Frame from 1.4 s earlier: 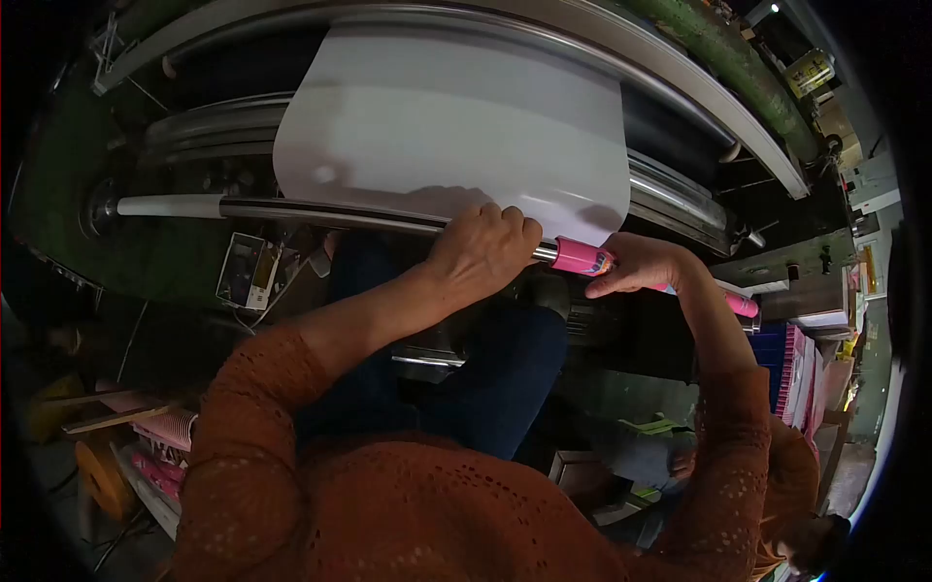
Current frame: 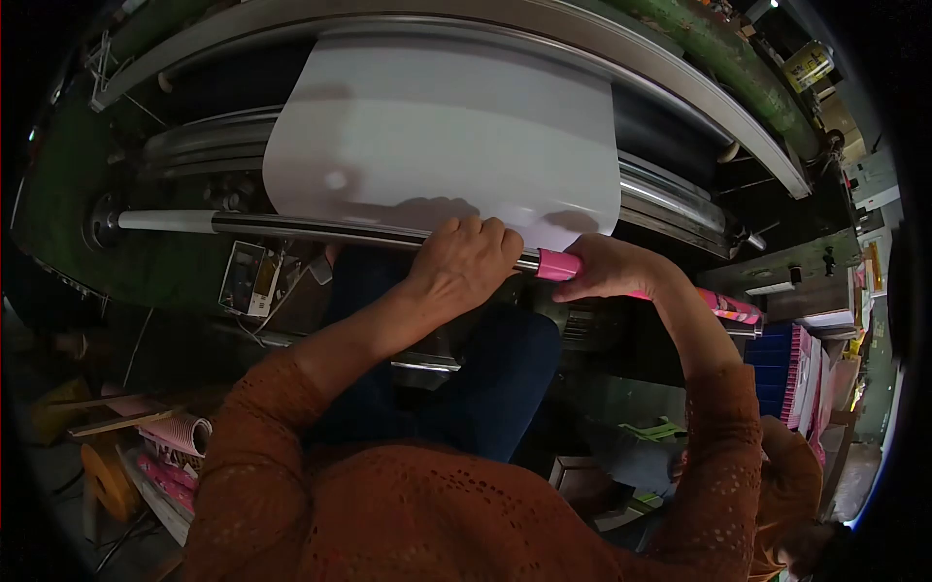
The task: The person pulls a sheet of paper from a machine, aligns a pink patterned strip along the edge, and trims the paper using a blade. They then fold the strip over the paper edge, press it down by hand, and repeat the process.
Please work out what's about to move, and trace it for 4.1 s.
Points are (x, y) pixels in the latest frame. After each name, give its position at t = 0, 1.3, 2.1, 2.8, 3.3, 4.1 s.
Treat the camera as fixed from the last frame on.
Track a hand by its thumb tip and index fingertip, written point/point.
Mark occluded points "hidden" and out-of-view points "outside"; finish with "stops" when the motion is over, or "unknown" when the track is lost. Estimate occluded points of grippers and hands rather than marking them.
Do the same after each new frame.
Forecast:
pink patterned paper roll: (655, 288) (653, 288) (646, 292) (777, 334) (734, 420) (702, 539)
white-backed paper sheet: (449, 134) (449, 134) (449, 134) (449, 134) (449, 134) (442, 158)
left hand: (510, 264)/(496, 250) (523, 273)/(515, 255) (513, 255)/(511, 251) (509, 254)/(509, 251) (432, 316)/(435, 281) (254, 259)/(267, 263)
right hand: (559, 300)/(561, 282) (555, 276)/(567, 260) (552, 298)/(577, 292) (727, 318)/(735, 308) (713, 366)/(718, 364) (594, 265)/(576, 254)

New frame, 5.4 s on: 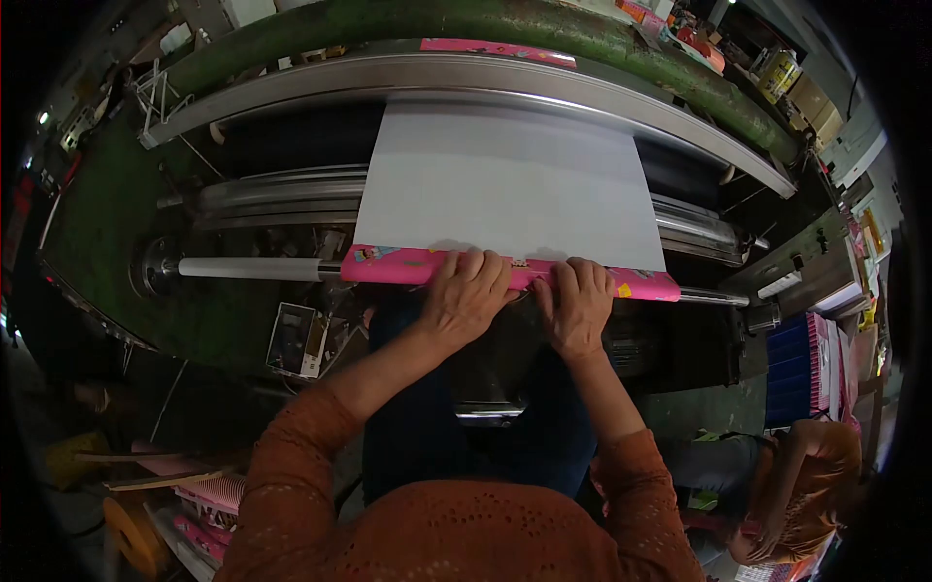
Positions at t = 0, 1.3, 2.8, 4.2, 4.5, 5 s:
pink patterned paper roll: (521, 274) (521, 292) (514, 280) (514, 280) (486, 280) (486, 287)
small metal blade: hidden hidden (498, 353) (504, 284) (365, 199) (438, 212)
left hand: (511, 295)/(502, 262) (516, 260)/(512, 212) (497, 340)/(497, 338) (475, 356)/(467, 352) (461, 331)/(454, 300) (419, 297)/(407, 266)
right hand: (537, 281)/(557, 268) (574, 214)/(586, 189) (507, 361)/(509, 359) (520, 299)/(521, 294) (380, 197)/(382, 195) (371, 209)/(371, 206)

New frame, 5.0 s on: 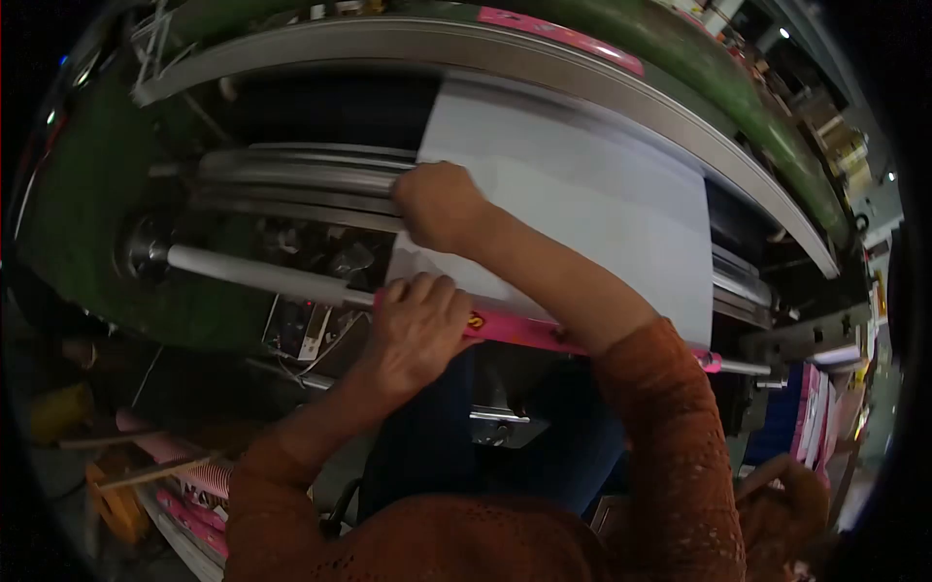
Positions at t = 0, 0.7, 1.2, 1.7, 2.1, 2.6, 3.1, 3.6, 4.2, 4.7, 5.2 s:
pink patterned paper roll: (539, 333) (571, 335) (642, 344) (652, 348) (652, 367) (606, 336) (650, 340) (646, 346) (640, 349) stops
small metal blade: (506, 246) (628, 305) (691, 322) (763, 201) (751, 76) hidden hidden hidden hidden hidden hidden
white sleeve tube: (256, 274) (256, 274) (256, 274) (256, 274) (256, 274) (256, 274) (277, 281) (352, 301) (346, 296) (309, 298) (322, 293)
left hand: (465, 340)/(456, 303) (434, 327)/(442, 299) (569, 348)/(576, 332) (577, 351)/(573, 336) (567, 367)/(562, 329) (510, 359)/(523, 312) (376, 318)/(375, 283) (503, 339)/(497, 318) (486, 322)/(486, 307) (467, 324)/(462, 308) (485, 322)/(482, 319)
right hand: (415, 216)/(414, 212) (623, 333)/(636, 334) (687, 342)/(700, 344) (763, 224)/(760, 234) (756, 72)/(738, 86) (599, 374)/(623, 328) (607, 344)/(622, 333) (608, 346)/(624, 337) (603, 354)/(617, 341) (605, 348)/(619, 334) (590, 359)/(605, 344)

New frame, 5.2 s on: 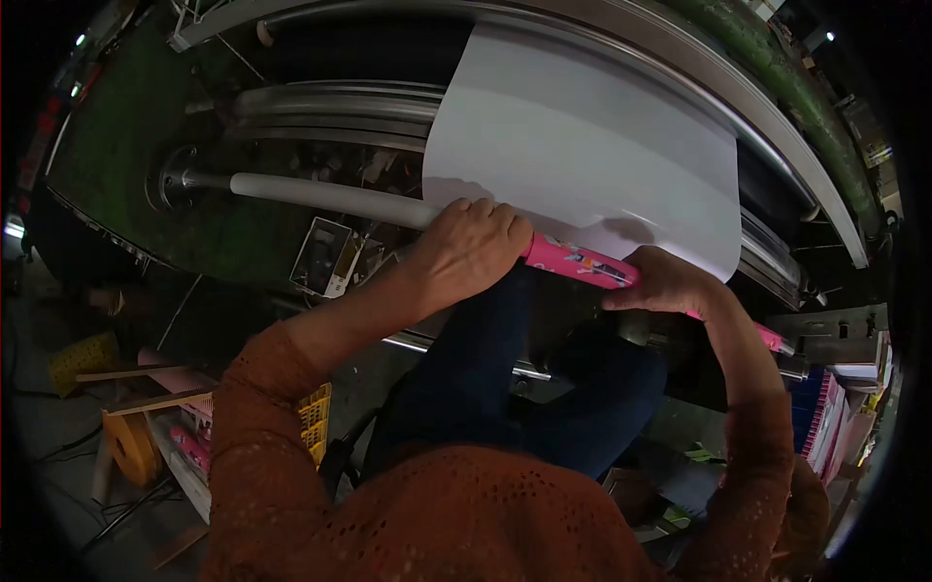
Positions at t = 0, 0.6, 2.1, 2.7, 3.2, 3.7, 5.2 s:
pink patterned paper roll: (658, 288) (659, 288) (644, 285) (689, 304) (769, 340) (806, 362) hidden
white-backed paper sheet: (585, 145) (585, 145) (585, 145) (585, 145) (585, 145) (585, 145) (604, 172)
white sleeve tube: (344, 199) (342, 196) (331, 197) (337, 198) (339, 199) (265, 185) (270, 187)
left hand: (504, 241)/(501, 237) (506, 236)/(506, 230) (472, 227)/(476, 224) (481, 227)/(481, 229) (460, 237)/(471, 222) (357, 216)/(375, 190) (403, 225)/(411, 231)
right hand: (610, 294)/(627, 284) (616, 283)/(632, 271) (592, 266)/(612, 257) (641, 304)/(644, 290) (738, 336)/(745, 327) (793, 354)/(796, 349) (681, 361)/(713, 322)

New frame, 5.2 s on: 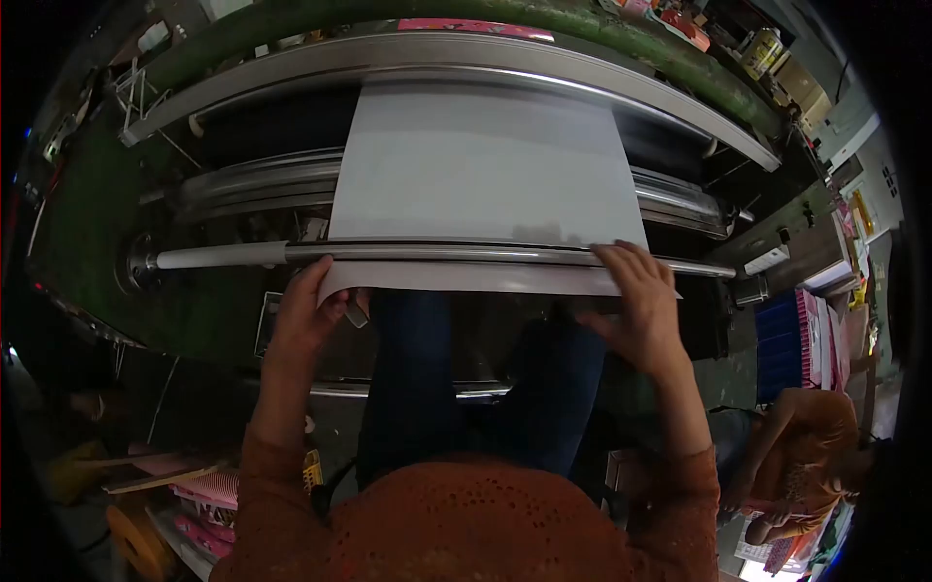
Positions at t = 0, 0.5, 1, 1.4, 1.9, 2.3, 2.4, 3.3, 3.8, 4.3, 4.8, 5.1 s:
pink patterned paper roll: hidden (490, 247) (501, 253) (499, 258) (490, 276) (502, 271) (495, 271) (490, 264) (491, 255) stops
white-backed paper sheet: (488, 178) (489, 157) (488, 162) (487, 165) (491, 169) (489, 177) (490, 175) (493, 161) stops
small metal blade: hidden hidden hidden hidden hidden hidden hidden (609, 3) (605, 7) (476, 320) (425, 264) (390, 226)
left hand: (329, 261)/(337, 266) (467, 293)/(471, 265) (495, 270)/(487, 236) (493, 256)/(471, 247) (482, 230)/(473, 223) (512, 246)/(498, 204) (496, 216)/(482, 179) (442, 332)/(436, 313) (441, 336)/(431, 325) (460, 309)/(464, 301) (439, 327)/(433, 312) (439, 328)/(432, 317)
right hand: (590, 301)/(601, 255) (564, 233)/(565, 228) (526, 251)/(539, 241) (529, 241)/(546, 242) (536, 228)/(547, 237) (544, 180)/(552, 164) (558, 188)/(569, 160) (522, 247)/(540, 208) (612, 6)/(616, 35) (484, 328)/(486, 329) (544, 362)/(546, 357) (542, 362)/(543, 358)

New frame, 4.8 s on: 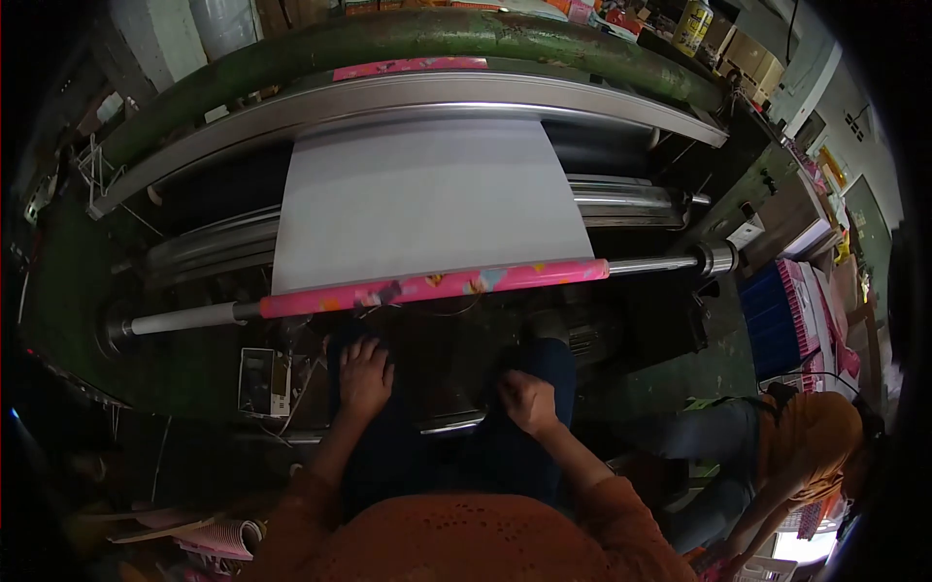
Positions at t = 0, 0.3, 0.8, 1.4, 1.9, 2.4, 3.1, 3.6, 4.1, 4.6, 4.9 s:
pink patterned paper roll: (440, 287) (440, 287) (440, 287) (422, 304) (474, 293) (692, 261) (793, 331) hidden hidden hidden hidden
white-backed paper sheet: (430, 204) (430, 204) (430, 204) (430, 204) (430, 204) (430, 204) (430, 204) (426, 203) (424, 219) (422, 224) (424, 194)
small metal blade: (349, 312) (315, 280) (272, 237) (457, 198) (633, 186) (614, 148) (574, 84) (490, 2) (490, 2) (490, 2) hidden
left hand: (393, 367)/(386, 353) (394, 368)/(386, 358) (387, 361)/(380, 345) (338, 323)/(323, 294) (321, 318)/(323, 294) (628, 264)/(627, 264) (463, 359)/(462, 351) (307, 296)/(308, 285) (294, 329)/(303, 327) (274, 339)/(281, 334) (352, 353)/(342, 326)
right hand: (503, 388)/(505, 383) (502, 388)/(502, 385) (302, 234)/(304, 231) (319, 238)/(318, 238) (641, 200)/(646, 196) (655, 331)/(658, 329) (579, 110)/(579, 118) (461, 343)/(459, 346) (591, 288)/(589, 297) (558, 329)/(560, 310) (541, 239)/(540, 229)

